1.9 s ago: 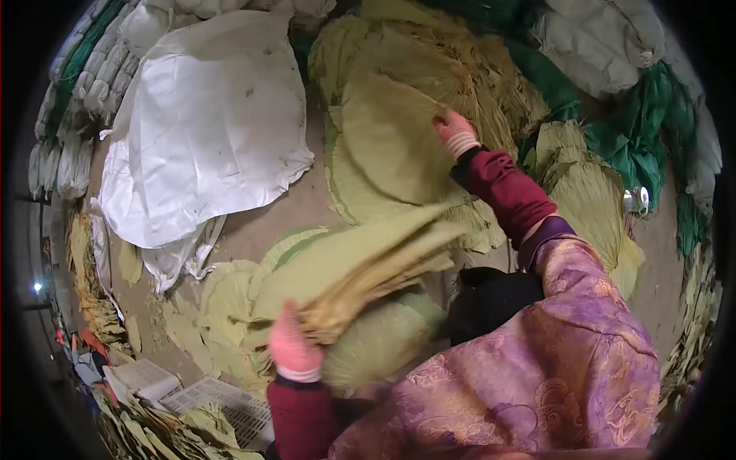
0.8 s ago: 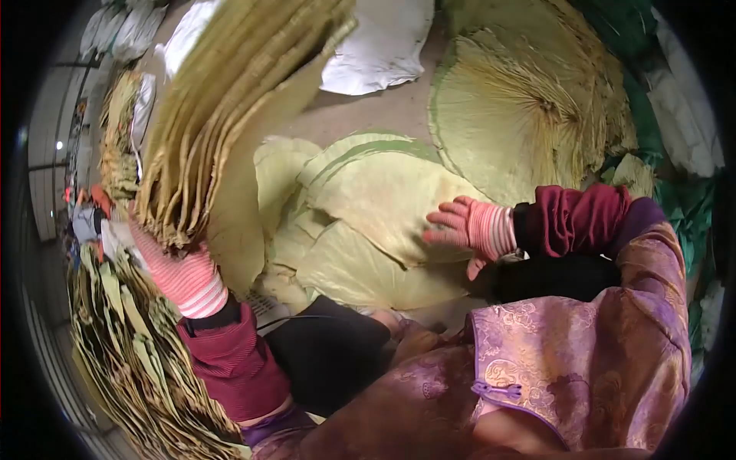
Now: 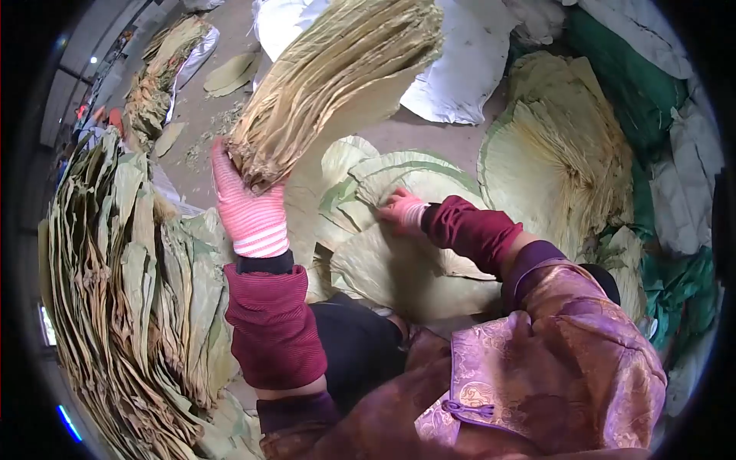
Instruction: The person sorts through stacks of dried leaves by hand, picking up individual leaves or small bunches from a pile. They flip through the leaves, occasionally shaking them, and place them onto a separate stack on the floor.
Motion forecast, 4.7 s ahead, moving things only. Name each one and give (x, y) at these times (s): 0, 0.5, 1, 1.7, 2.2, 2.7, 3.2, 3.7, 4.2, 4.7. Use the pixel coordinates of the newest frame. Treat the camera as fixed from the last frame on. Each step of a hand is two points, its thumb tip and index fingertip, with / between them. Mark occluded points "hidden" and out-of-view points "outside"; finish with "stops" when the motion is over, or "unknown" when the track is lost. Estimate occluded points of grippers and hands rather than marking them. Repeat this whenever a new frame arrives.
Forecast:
thick bundle of dried leaves: (328, 92) (367, 73) (483, 153) (488, 208) (474, 199) (488, 210) (502, 201) (515, 189) (530, 192) (507, 199)
pale green dried leaf: (437, 213) (435, 187) (530, 219) hidden hidden hidden hidden hidden hidden hidden
fan-shaped dried leaf: hidden hidden hidden (547, 155) (483, 182) hidden hidden hidden hidden hidden
olive folded dried leaf: hidden hidden hidden hidden (550, 175) (543, 174) (576, 135) (559, 164) (557, 162) (566, 156)
left hand: (243, 153)/(228, 133) (307, 149)/(253, 112) (405, 162)/(392, 134) (466, 236)/(487, 222) (475, 242)/(502, 227) (468, 238)/(479, 229) (480, 219)/(498, 210) (499, 206)/(519, 201) (512, 207)/(532, 200) (500, 230)/(517, 223)
right hand: (395, 236)/(380, 217) (461, 195)/(446, 151) (534, 183)/(537, 174) (585, 160)/(587, 154) (494, 238)/(484, 230) (570, 180)/(579, 174) (587, 147)/(589, 138) (589, 157)/(591, 148) (586, 168)/(591, 160) (595, 160)/(600, 156)

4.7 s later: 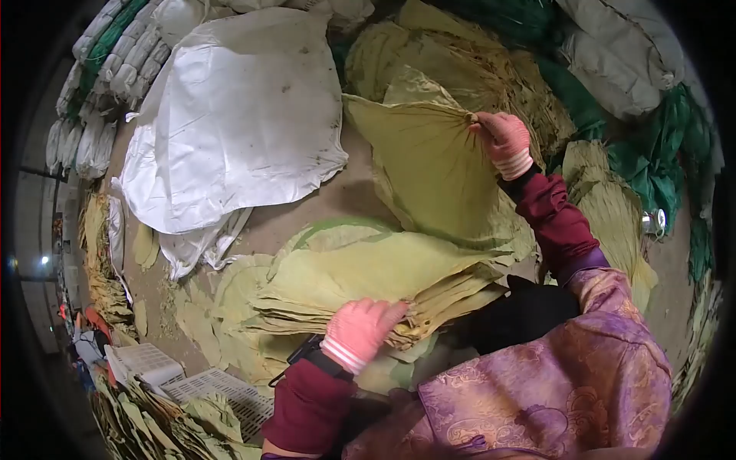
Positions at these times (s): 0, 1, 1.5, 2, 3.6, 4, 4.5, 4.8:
thick bundle of dried leaves: (374, 287) (384, 286) (300, 189) (372, 294) (405, 249) (394, 282) (370, 298) (387, 283)
pale green dried leaf: hidden (431, 146) (395, 286) hidden hidden hidden hidden hidden
fan-shaped dried leaf: hidden hidden hidden hidden (434, 143) (438, 166) (371, 209) hidden
left hand: (383, 325)/(399, 306) (346, 319)/(354, 281) (262, 299)/(237, 271) (379, 335)/(398, 312) (345, 309)/(356, 276) (379, 322)/(395, 299) (384, 317)/(402, 296) (385, 320)/(397, 292)
right hand: (475, 132)/(478, 122) (483, 126)/(483, 115) (444, 184)/(450, 157) (476, 145)/(474, 125) (488, 158)/(496, 138) (493, 155)/(501, 140) (426, 265)/(407, 259) (452, 212)/(449, 194)

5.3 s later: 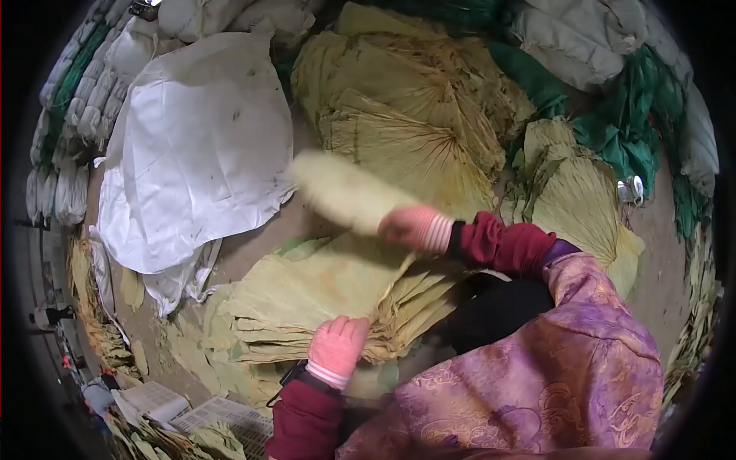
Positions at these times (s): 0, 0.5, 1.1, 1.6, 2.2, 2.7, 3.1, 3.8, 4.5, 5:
thick bundle of dried leaves: (339, 305) (333, 304) (297, 244) (164, 239) (313, 329) (352, 298) (306, 265) (334, 306) (319, 336) (339, 295)
fan-shaped dried leaf: (347, 195) (324, 274) hidden hidden hidden hidden hidden hidden hidden hidden
green-edged dried leaf: (414, 167) (414, 167) (397, 149) (349, 246) hidden hidden hidden hidden hidden hidden
yellowish dried leaf: hidden hidden hidden (393, 171) (297, 237) hidden hidden hidden hidden hidden
green-edged dried leaf: hidden hidden hidden hidden (376, 173) (386, 170) (379, 155) hidden hidden hidden
yellowish dried leaf: hidden hidden hidden hidden hidden hidden hidden (381, 180) (299, 267) hidden
left hand: (358, 339)/(365, 320) (351, 335)/(365, 310) (214, 342)/(212, 328) (170, 384)/(167, 366) (341, 348)/(355, 326) (339, 342)/(344, 311) (232, 348)/(221, 329) (326, 358)/(328, 327) (340, 357)/(349, 337) (327, 355)/(324, 324)
right hand: (395, 237)/(390, 231) (380, 309)/(363, 301) (442, 147)/(445, 134) (369, 272)/(367, 266) (365, 282)/(348, 280) (414, 158)/(427, 133) (429, 145)/(427, 136) (431, 152)/(440, 128) (361, 301)/(342, 296) (401, 139)/(410, 128)

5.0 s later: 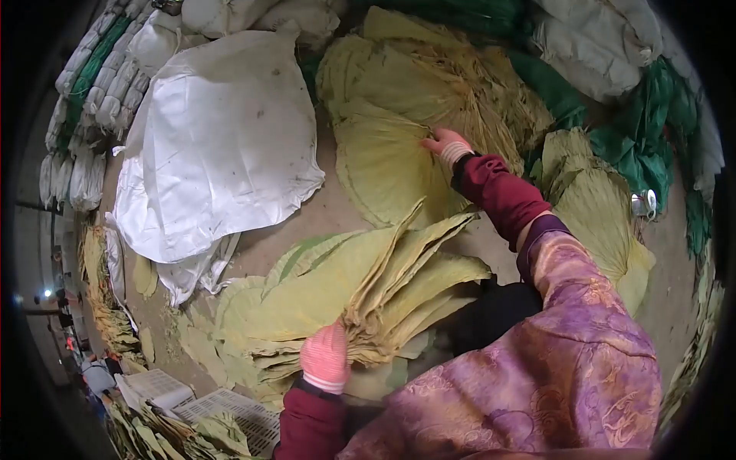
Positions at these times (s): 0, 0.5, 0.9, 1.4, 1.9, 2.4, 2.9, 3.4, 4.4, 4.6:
thick bundle of dried leaves: (357, 293) (110, 291) (169, 264) (147, 265) (170, 252) (209, 231) (205, 227) (198, 234) (198, 238) (205, 231)
pale folded dried leaf: (391, 167) (343, 269) (360, 193) (380, 187) (357, 258) (361, 262) (362, 261) (363, 261) (352, 247) (360, 241)
left hand: (340, 352)/(340, 321) (150, 401)/(138, 392) (164, 389)/(159, 378) (156, 399)/(151, 386) (162, 388)/(155, 373) (183, 365)/(166, 351) (165, 367)/(163, 345) (161, 374)/(156, 353) (166, 381)/(162, 362) (192, 357)/(161, 352)
right hand: (423, 144)/(432, 134) (381, 308)/(375, 302) (409, 168)/(397, 147) (405, 162)/(385, 156) (385, 308)/(373, 306) (390, 332)/(354, 316) (387, 318)/(372, 320) (396, 319)/(382, 314) (375, 291)/(350, 280) (378, 292)/(363, 277)

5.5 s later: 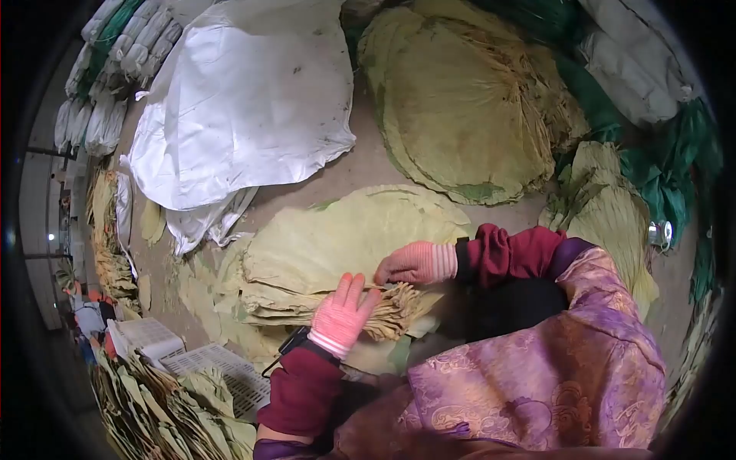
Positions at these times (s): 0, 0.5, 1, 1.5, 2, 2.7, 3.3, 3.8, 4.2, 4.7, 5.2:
thick bundle of dried leaves: (333, 276) (361, 259) (381, 249) (351, 280) (348, 289) (378, 263) (386, 271) (379, 276) (369, 274) (378, 260) (347, 288)
broad dried leaf: (454, 115) (454, 115) (446, 112) (406, 183) (389, 205) hidden hidden hidden hidden hidden hidden
wrinkled dried leaf: hidden hidden hidden (462, 114) (462, 114) (468, 146) (585, 203) (614, 272) (601, 273) (615, 222) (615, 222)
yellow-green dried leaf: hidden hidden hidden hidden hidden hidden (458, 143) (458, 143) (458, 143) (435, 137) (396, 226)
left hand: (356, 309)/(374, 289) (362, 298)/(372, 271) (358, 300)/(372, 272) (369, 308)/(376, 289) (369, 312)/(377, 291) (361, 312)/(372, 289) (354, 317)/(371, 294) (353, 317)/(370, 297) (352, 315)/(367, 298) (360, 312)/(373, 290) (364, 320)/(376, 300)
right hand: (393, 280)/(382, 282) (413, 212)/(404, 202) (497, 97)/(499, 85) (421, 236)/(415, 233) (413, 265)/(403, 258) (549, 148)/(547, 145) (622, 237)/(620, 235) (638, 315)/(641, 307) (625, 309)/(635, 300) (465, 112)/(467, 103) (427, 275)/(413, 270)

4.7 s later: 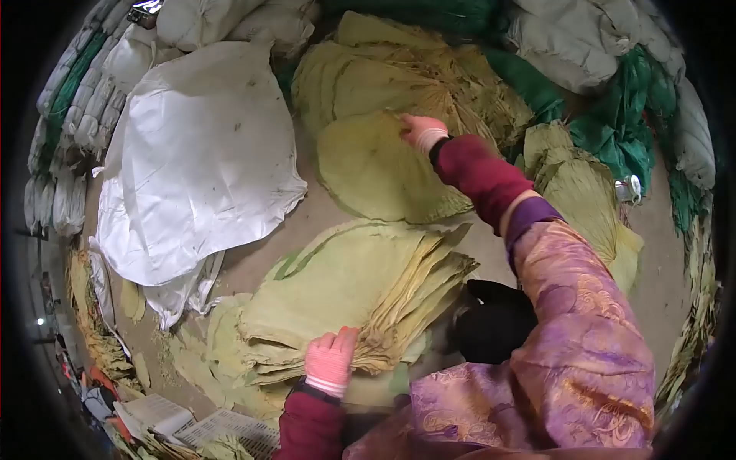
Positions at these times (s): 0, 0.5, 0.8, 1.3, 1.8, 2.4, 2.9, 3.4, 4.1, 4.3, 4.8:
thick bundle of dried leaves: (351, 301) (329, 333) (331, 338) (326, 336) (347, 302) (351, 299) (353, 299) (349, 306) (336, 324) (348, 304) (338, 319)
yellow-green dried leaf: (379, 167) (361, 263) (337, 287) (326, 289) hidden hidden hidden hidden hidden hidden hidden
fan-shaped dried leaf: hidden (400, 138) (400, 138) (400, 138) (400, 138) (349, 146) hidden hidden hidden hidden hidden
yellowish dried leaf: hidden hidden hidden hidden hidden hidden (393, 145) (321, 185) (319, 246) (316, 167) (334, 270)
left hand: (346, 354)/(354, 330) (353, 359)/(359, 338) (356, 357)/(358, 339) (355, 356)/(359, 336) (347, 341)/(355, 317) (353, 346)/(359, 321) (353, 348)/(360, 323) (355, 345)/(359, 324) (360, 349)/(365, 331) (362, 350)/(366, 332) (356, 338)/(367, 320)
right hand: (403, 134)/(405, 124) (403, 302)/(388, 301) (397, 311)/(383, 314) (387, 305)/(377, 308) (388, 276)/(373, 258) (404, 155)/(400, 145) (439, 106)/(440, 94) (379, 219)/(367, 215) (389, 231)/(374, 217) (396, 180)/(381, 154) (380, 303)/(368, 302)

